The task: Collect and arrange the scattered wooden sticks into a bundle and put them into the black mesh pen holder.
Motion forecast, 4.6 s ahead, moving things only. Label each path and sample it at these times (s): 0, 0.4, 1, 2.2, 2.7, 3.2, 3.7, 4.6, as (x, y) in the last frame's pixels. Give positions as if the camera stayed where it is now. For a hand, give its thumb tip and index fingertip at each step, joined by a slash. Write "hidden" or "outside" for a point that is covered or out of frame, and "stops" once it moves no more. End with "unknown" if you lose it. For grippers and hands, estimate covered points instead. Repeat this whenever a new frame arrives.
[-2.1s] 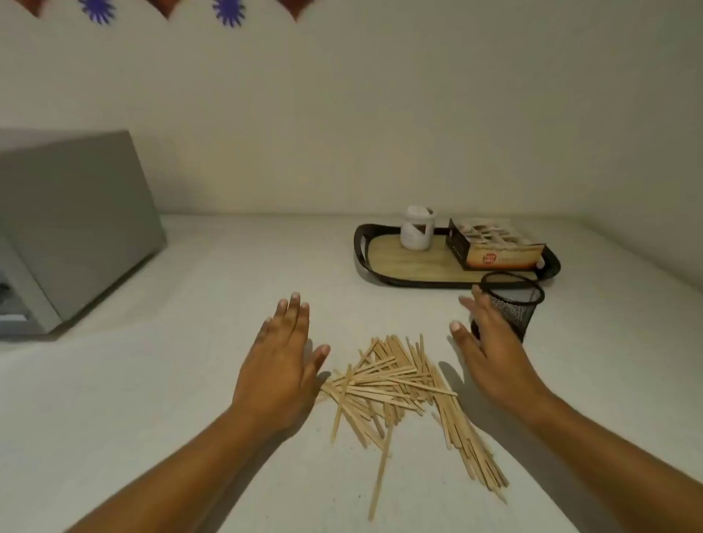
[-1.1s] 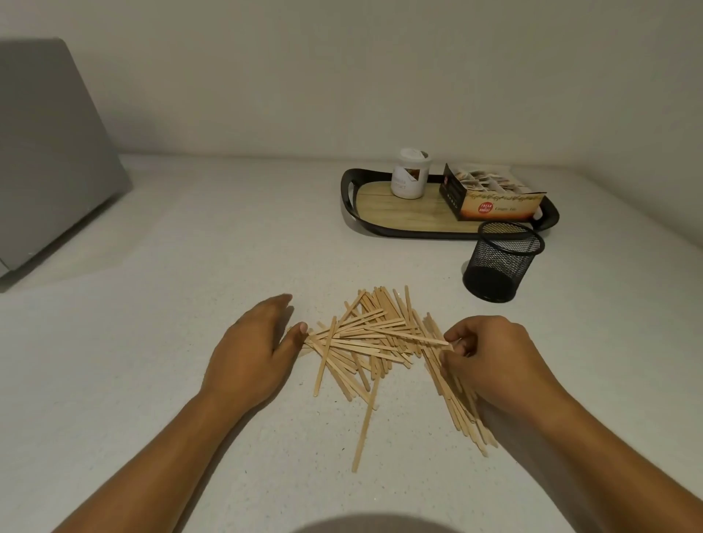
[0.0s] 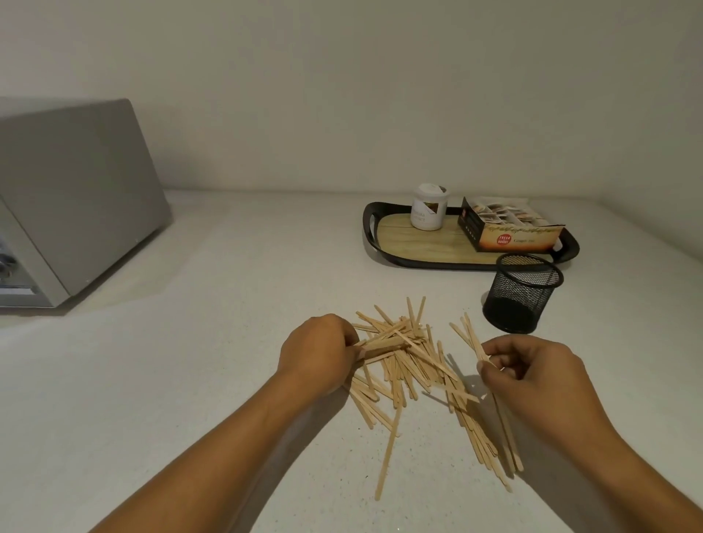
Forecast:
bundle of wooden sticks: (491, 390) (457, 378) (410, 354) (373, 290) (377, 301) (394, 326) (424, 351) (552, 266)
left hand: (362, 341)/(360, 344) (368, 328)/(369, 343) (373, 344)/(383, 361) (386, 265)/(403, 306) (410, 281)/(404, 333) (412, 326)/(400, 350) (438, 365)/(396, 264) (441, 362)/(410, 288)
right hand: (477, 364)/(475, 353) (448, 346)/(444, 341) (414, 324)/(413, 313) (413, 332)/(386, 337) (435, 316)/(408, 311) (406, 322)/(395, 243) (409, 365)/(394, 350) (559, 262)/(551, 261)

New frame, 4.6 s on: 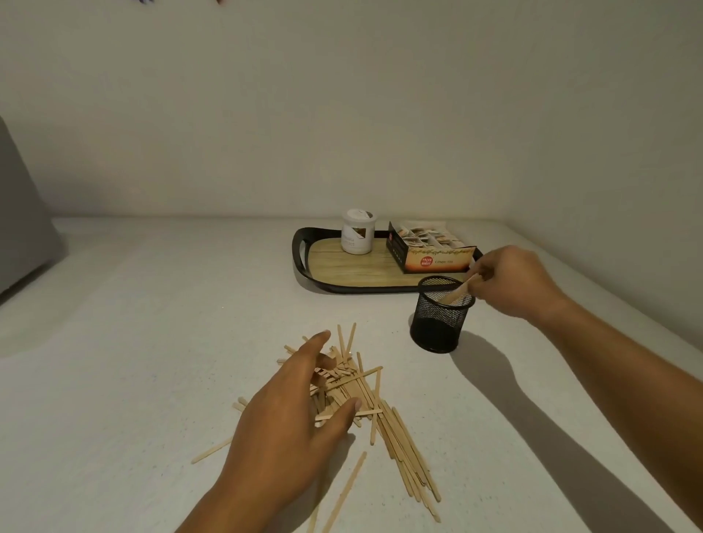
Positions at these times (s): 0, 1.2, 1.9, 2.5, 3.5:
bundle of wooden sticks: (464, 289) (449, 310) stops
bundle of wooden sticks: (404, 445) (404, 410) (399, 395) (330, 387) (293, 365)
left hand: (364, 398)/(330, 324) (307, 380)/(296, 369) (290, 357)/(287, 361) (321, 370)/(339, 381) (296, 353)/(324, 353)
right hand: (470, 284)/(463, 284) (408, 406)/(403, 406) (391, 385)/(395, 386) (332, 368)/(331, 369) (317, 380)/(298, 362)

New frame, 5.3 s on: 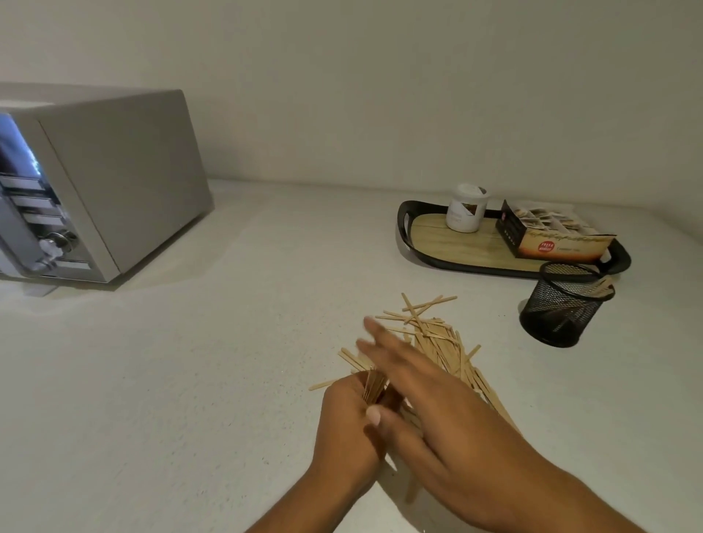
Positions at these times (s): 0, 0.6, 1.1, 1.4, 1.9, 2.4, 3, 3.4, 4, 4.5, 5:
bundle of wooden sticks: (376, 387) (468, 381) (649, 262) (586, 286) (590, 291) hidden hidden hidden hidden hidden hidden
bundle of wooden sticks: hidden hidden hidden hidden hidden (483, 403) (517, 386) (522, 386) (516, 390) (521, 398) (520, 395)
left hand: (387, 417)/(415, 406) (469, 394)/(466, 297) (467, 402)/(444, 352) (449, 397)/(432, 358) (421, 376)/(414, 357) (410, 361)/(402, 344) (425, 348)/(396, 354) (439, 342)/(428, 346) (430, 343)/(423, 348) (431, 325)/(430, 340) (430, 305)/(450, 311)
right hand: (362, 410)/(345, 335) (458, 384)/(446, 371) (665, 261)/(659, 254) (585, 280)/(588, 272) (489, 326)/(500, 338) (460, 355)/(469, 357) (497, 345)/(497, 344) (503, 341)/(504, 340) (496, 342)/(499, 342) (501, 350)/(503, 347) (501, 348)/(505, 344)

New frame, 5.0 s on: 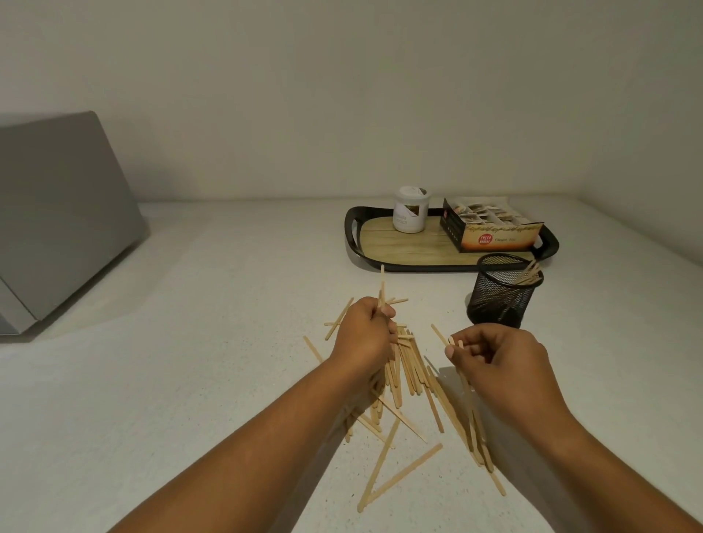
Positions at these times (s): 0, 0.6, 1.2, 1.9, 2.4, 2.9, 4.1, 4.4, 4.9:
bundle of wooden sticks: (467, 390) (409, 366) (362, 358) (371, 328) (403, 351) (515, 253) (516, 285) hidden hidden
bundle of wooden sticks: hidden hidden hidden hidden hidden (420, 363) (416, 365) (425, 358) (440, 339)
left hand: (377, 312)/(396, 316) (388, 289)/(443, 309) (340, 305)/(361, 337) (405, 303)/(383, 348) (424, 371)/(387, 270) (419, 360)/(376, 273) (375, 347)/(370, 345) (394, 349)/(378, 362) (386, 353)/(377, 357)
right hand: (446, 346)/(448, 342) (389, 315)/(395, 280) (393, 316)/(392, 294) (421, 307)/(423, 260) (394, 359)/(377, 340) (531, 252)/(525, 247) (413, 354)/(420, 357) (426, 344)/(426, 347) (433, 337)/(436, 340)

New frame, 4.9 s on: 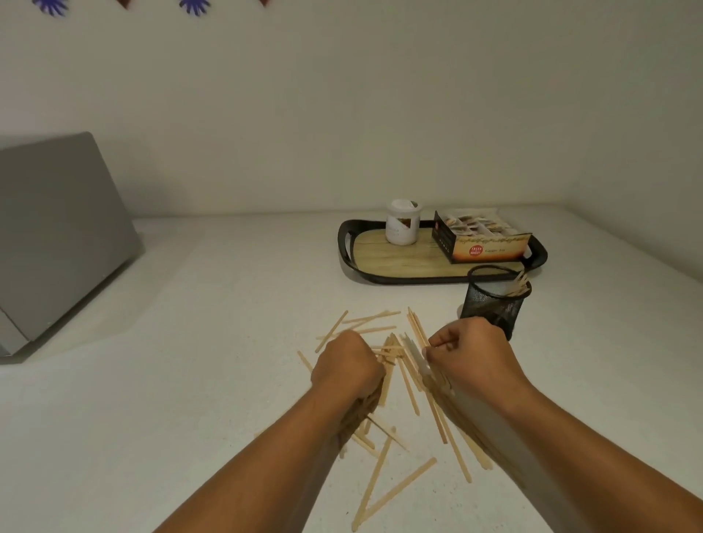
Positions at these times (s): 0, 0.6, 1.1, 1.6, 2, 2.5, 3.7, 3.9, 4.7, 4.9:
bundle of wooden sticks: (428, 352) (422, 357) (383, 371) (353, 351) (355, 334) (363, 369) (439, 347) (513, 278) (501, 295) (501, 295)
left hand: (379, 365)/(371, 370) (357, 359)/(370, 360) (391, 313)/(410, 341) (343, 312)/(363, 325) (401, 307)/(383, 356) (385, 358)/(376, 388) (413, 394)/(393, 304) (390, 401)/(369, 341) (353, 389)/(347, 356) (347, 398)/(348, 374)
right hand: (425, 349)/(428, 351) (415, 352)/(420, 352) (387, 356)/(385, 347) (395, 339)/(394, 338) (416, 320)/(347, 340) (345, 429)/(347, 306) (447, 351)/(446, 340) (522, 277)/(525, 271) (494, 273)/(491, 268) (444, 369)/(458, 363)

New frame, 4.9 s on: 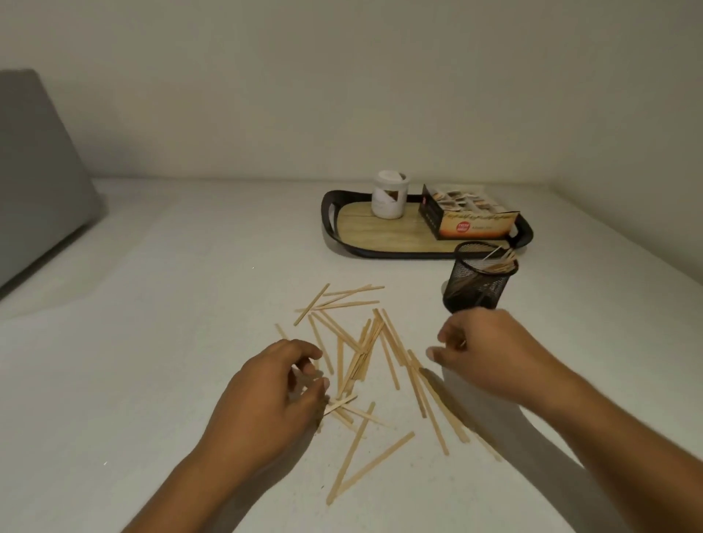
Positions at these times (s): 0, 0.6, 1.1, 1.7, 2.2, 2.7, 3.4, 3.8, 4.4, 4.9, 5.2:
bundle of wooden sticks: (442, 401) (428, 383) (452, 370) (443, 374) (443, 375) (444, 373) (410, 361) (401, 369) (343, 387) (341, 382) (353, 391)
left hand: (324, 377)/(325, 352) (352, 344)/(340, 328) (372, 336)/(353, 343) (368, 347)/(350, 345) (372, 341)/(361, 344) (363, 317)/(365, 314) (331, 282)/(340, 276) (296, 236)/(316, 256) (297, 266)/(320, 277) (329, 281)/(333, 275) (344, 292)/(367, 307)
right hand: (425, 348)/(439, 342) (418, 377)/(422, 375) (439, 355)/(433, 352) (429, 360)/(427, 361) (428, 361)/(425, 362) (433, 359)/(429, 357) (401, 327)/(399, 320) (389, 336)/(384, 325) (343, 358)/(335, 349) (341, 352)/(327, 342) (346, 345)/(343, 334)

